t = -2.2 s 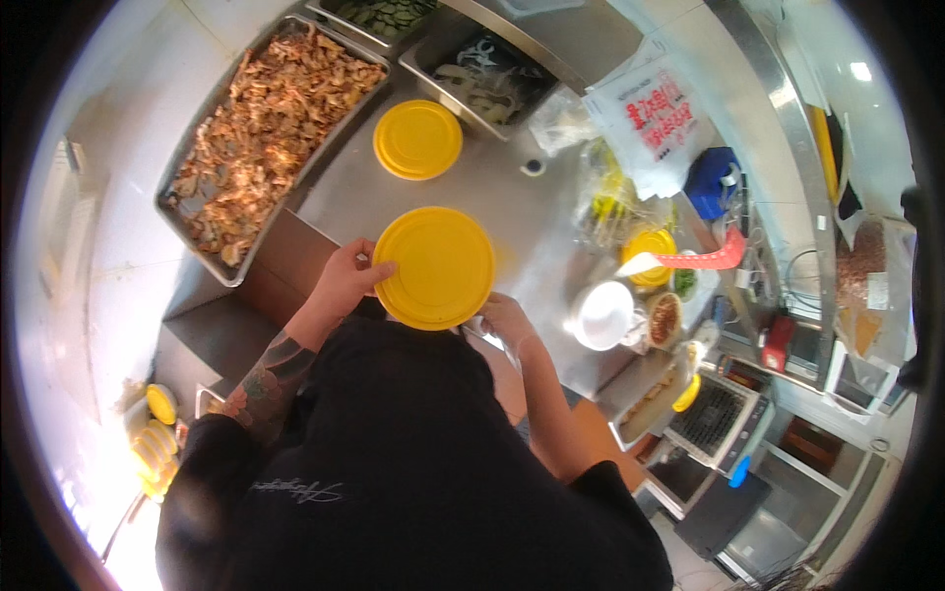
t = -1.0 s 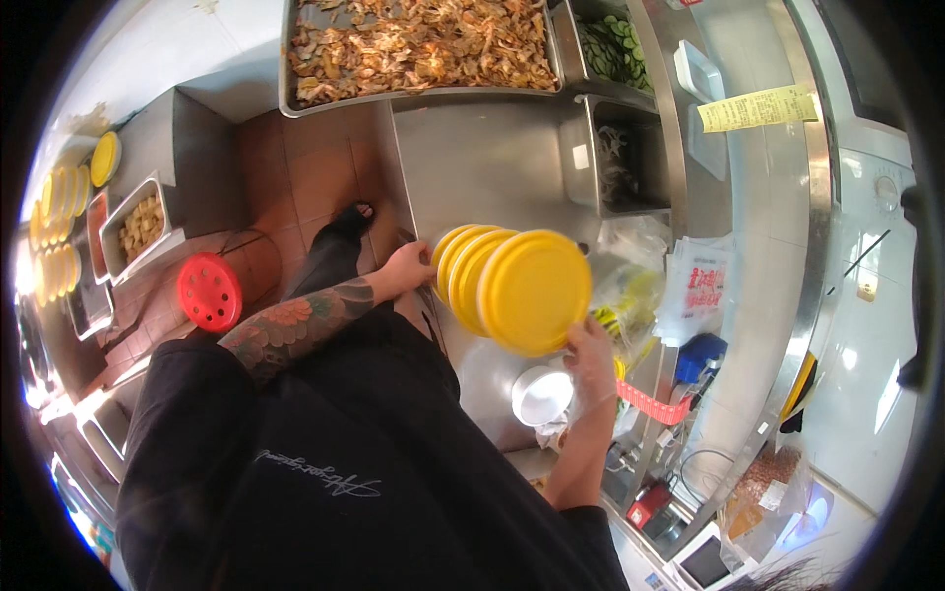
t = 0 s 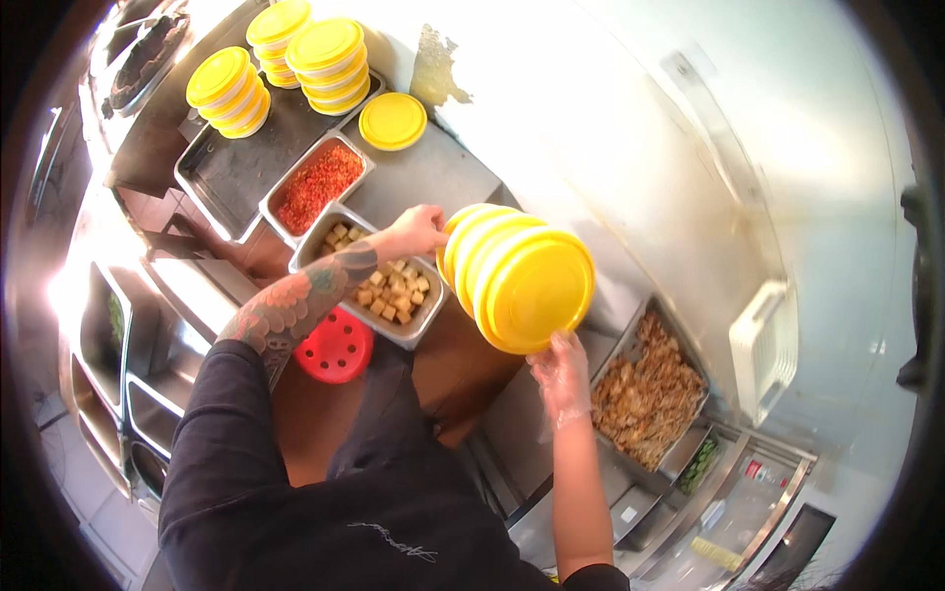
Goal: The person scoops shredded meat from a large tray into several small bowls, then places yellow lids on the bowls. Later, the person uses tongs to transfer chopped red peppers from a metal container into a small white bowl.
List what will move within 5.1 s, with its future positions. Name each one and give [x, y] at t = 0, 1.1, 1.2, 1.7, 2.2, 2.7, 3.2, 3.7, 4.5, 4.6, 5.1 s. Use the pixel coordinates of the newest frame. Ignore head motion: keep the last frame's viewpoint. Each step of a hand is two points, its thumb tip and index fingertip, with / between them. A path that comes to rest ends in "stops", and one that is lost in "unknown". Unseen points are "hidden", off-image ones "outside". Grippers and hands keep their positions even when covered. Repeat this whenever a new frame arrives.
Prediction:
stack of yellow-lidded bowls: [490, 263] [466, 162] stops
white bowl with yellow lid: [534, 290] [484, 142] stops
metal container of chopped red peppers: [317, 186] [317, 186] [319, 186] [303, 179] [479, 426] [565, 516] [570, 524] stops
left hand: [451, 240]/[436, 234] [311, 216]/[308, 209] [268, 224]/[264, 226] [267, 223]/[270, 217] [398, 446]/[403, 442] [538, 500]/[536, 495] [483, 585]/[487, 581] [504, 590]/[504, 585] [593, 490]/[602, 480] [586, 468]/[592, 456] [572, 508]/[572, 498]
right hand: [553, 326]/[550, 327] [521, 314]/[506, 319] [522, 367]/[514, 369] [538, 431]/[535, 434] [497, 460]/[487, 460] [494, 544]/[489, 544] [487, 550]/[483, 542] outside outside outside outside

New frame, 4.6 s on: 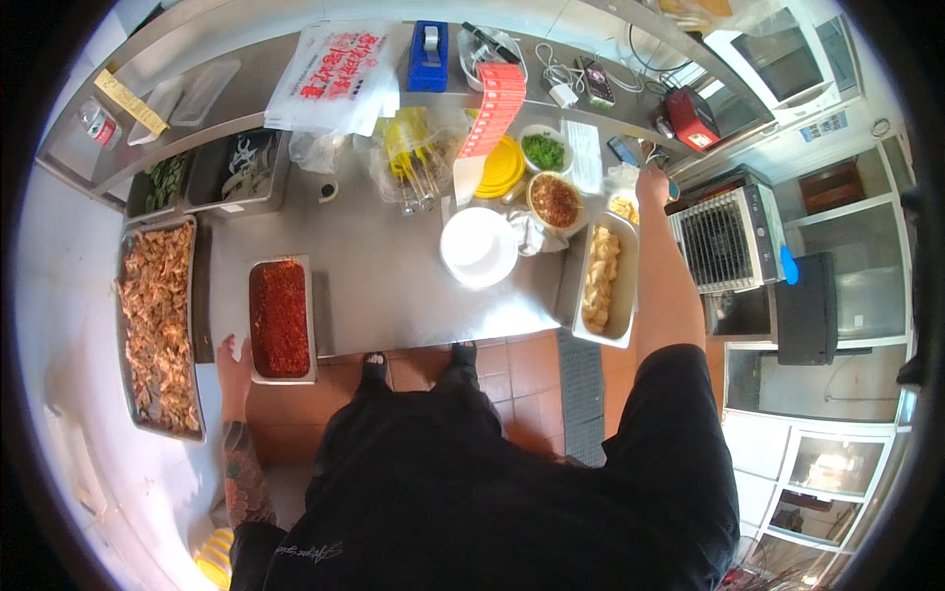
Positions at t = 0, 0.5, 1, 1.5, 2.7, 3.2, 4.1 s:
metal container of chopped red peppers: [281, 319] [291, 320] [466, 270] [591, 426] [694, 551] [675, 581] outside
red-handled metal tongs: [543, 587] [543, 587] [543, 587] outside outside [611, 550] [595, 563]
left hand: [241, 339]/[232, 337] [268, 337]/[267, 330] [415, 250]/[420, 240] [582, 431]/[586, 383] [701, 533]/[704, 534] [686, 559]/[688, 562] [681, 572]/[688, 570]
right hand: [640, 169]/[647, 169] [643, 202]/[643, 204] [494, 419]/[488, 416] outside outside outside outside

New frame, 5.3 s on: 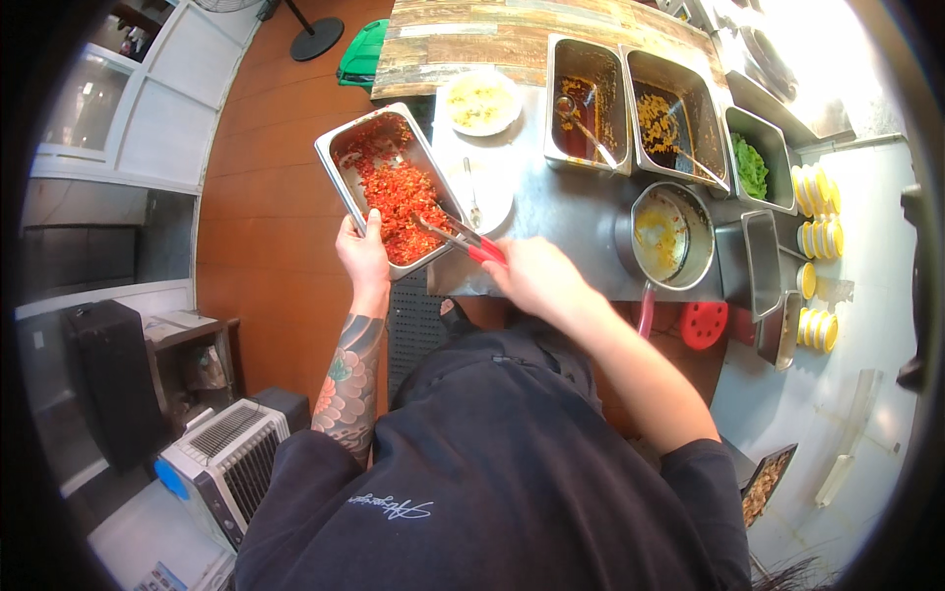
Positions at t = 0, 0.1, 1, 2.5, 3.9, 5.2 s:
metal container of chopped red peppers: [393, 189] [394, 189] [380, 197] [361, 216] [421, 203] [410, 201]
red-handled metal tongs: [467, 238] [461, 237] [518, 213] [514, 204] [466, 254] [471, 257]
left hand: [373, 210]/[376, 221] [374, 209]/[378, 215] [363, 220]/[365, 220] [345, 239]/[348, 242] [398, 223]/[393, 242] [391, 219]/[387, 240]
right hand: [488, 266]/[501, 257] [490, 256]/[501, 252] [549, 245]/[553, 235] [547, 234]/[552, 219] [501, 279]/[501, 247] [492, 283]/[509, 278]

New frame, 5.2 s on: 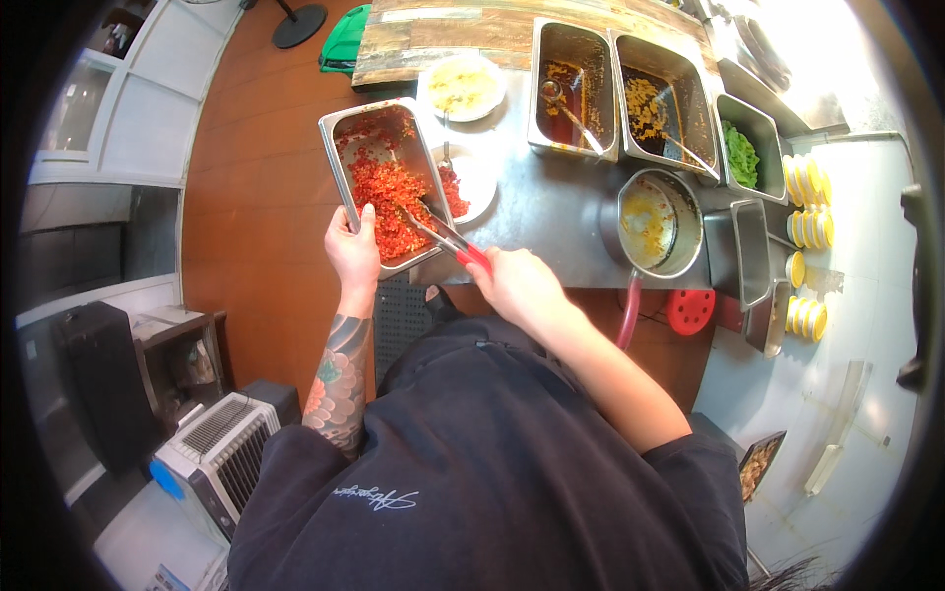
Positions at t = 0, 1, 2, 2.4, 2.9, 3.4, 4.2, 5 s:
metal container of chopped red peppers: [388, 186] [361, 180] [388, 181] [375, 189] [378, 190] [355, 188] [394, 192] [389, 195]
red-handled metal tongs: [450, 241] [496, 211] [453, 238] [439, 239] [445, 243] [490, 205] [438, 209] [453, 253]
left hand: [369, 205]/[366, 226] [344, 197]/[346, 210] [370, 203]/[364, 227] [354, 213]/[357, 216] [357, 213]/[360, 219] [336, 212]/[337, 215] [372, 214]/[367, 236] [372, 217]/[367, 241]
right hand: [472, 267]/[489, 262] [520, 238]/[532, 231] [472, 260]/[502, 256] [465, 237]/[494, 270] [474, 255]/[486, 257] [520, 231]/[531, 216] [468, 246]/[473, 215] [484, 262]/[491, 268]

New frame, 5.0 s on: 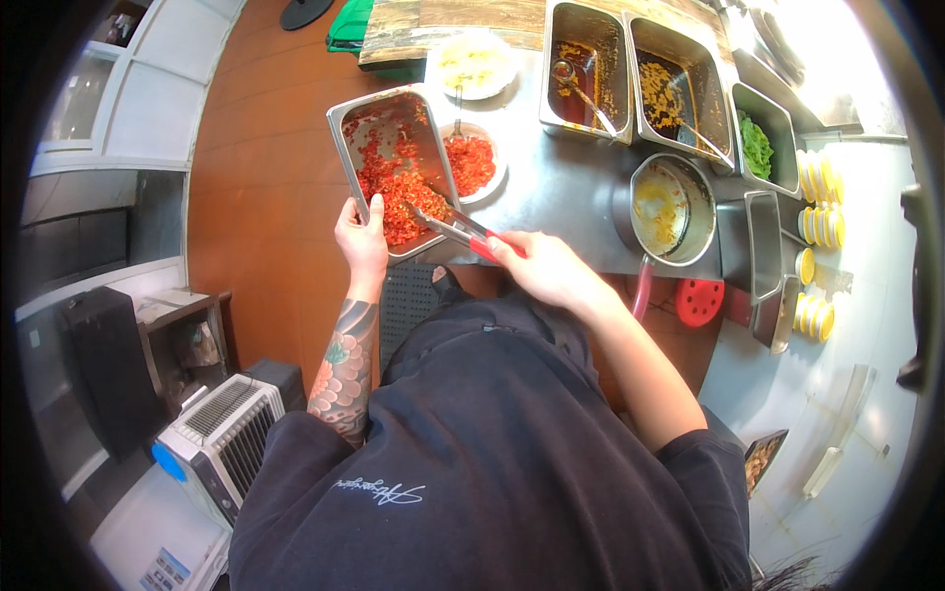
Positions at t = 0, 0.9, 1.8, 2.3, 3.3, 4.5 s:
metal container of chopped red peppers: [396, 173] [383, 167] [374, 164] [403, 169] [390, 174] [364, 172]
red-handled metal tongs: [461, 232] [476, 216] [516, 183] [450, 223] [447, 237] [526, 198]
left hand: [378, 195]/[372, 219] [364, 190]/[367, 196] [354, 186]/[356, 201] [378, 191]/[376, 207] [364, 197]/[365, 210] [339, 190]/[340, 204]
right hand: [492, 242]/[500, 249] [521, 240]/[520, 251] [549, 232]/[555, 201] [499, 250]/[493, 213] [489, 245]/[475, 249] [551, 231]/[549, 192]

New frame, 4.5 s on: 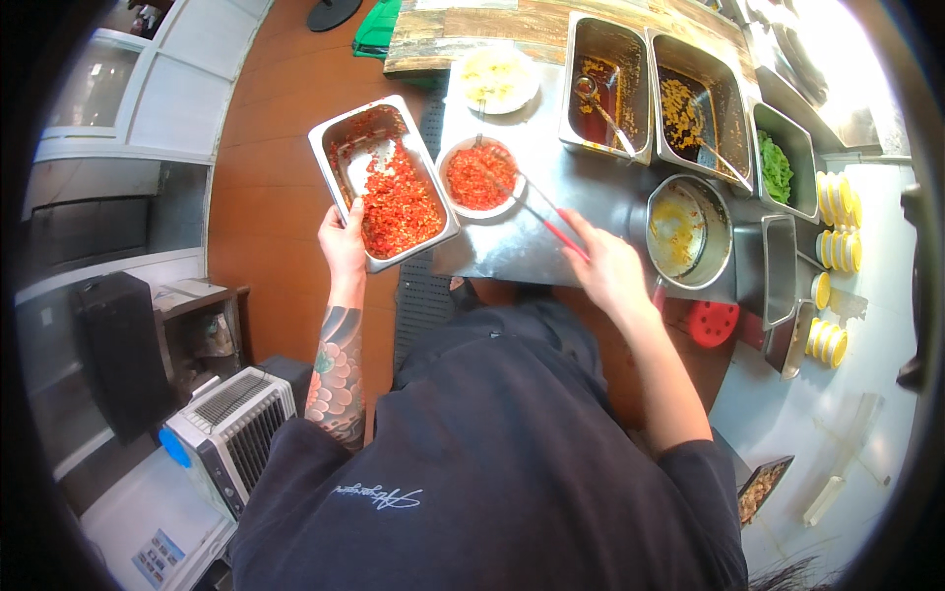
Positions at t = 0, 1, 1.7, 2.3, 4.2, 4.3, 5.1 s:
metal container of chopped red peppers: [384, 182] [410, 194] [420, 196] [421, 193] [406, 166] [412, 165] [439, 141]
red-handled metal tongs: [542, 216] [473, 167] [458, 163] [447, 175] [457, 239] [450, 184] [497, 118]
left hand: [358, 198]/[359, 212] [384, 198]/[374, 214] [389, 197]/[381, 213] [367, 188]/[388, 200] [368, 168]/[365, 201] [370, 160]/[368, 194] [398, 158]/[395, 156]
right hand: [565, 250]/[565, 210] [516, 186]/[505, 167] [513, 215]/[497, 176] [477, 234]/[475, 197] [505, 272]/[499, 252] [499, 236]/[495, 199] [518, 164]/[521, 131]

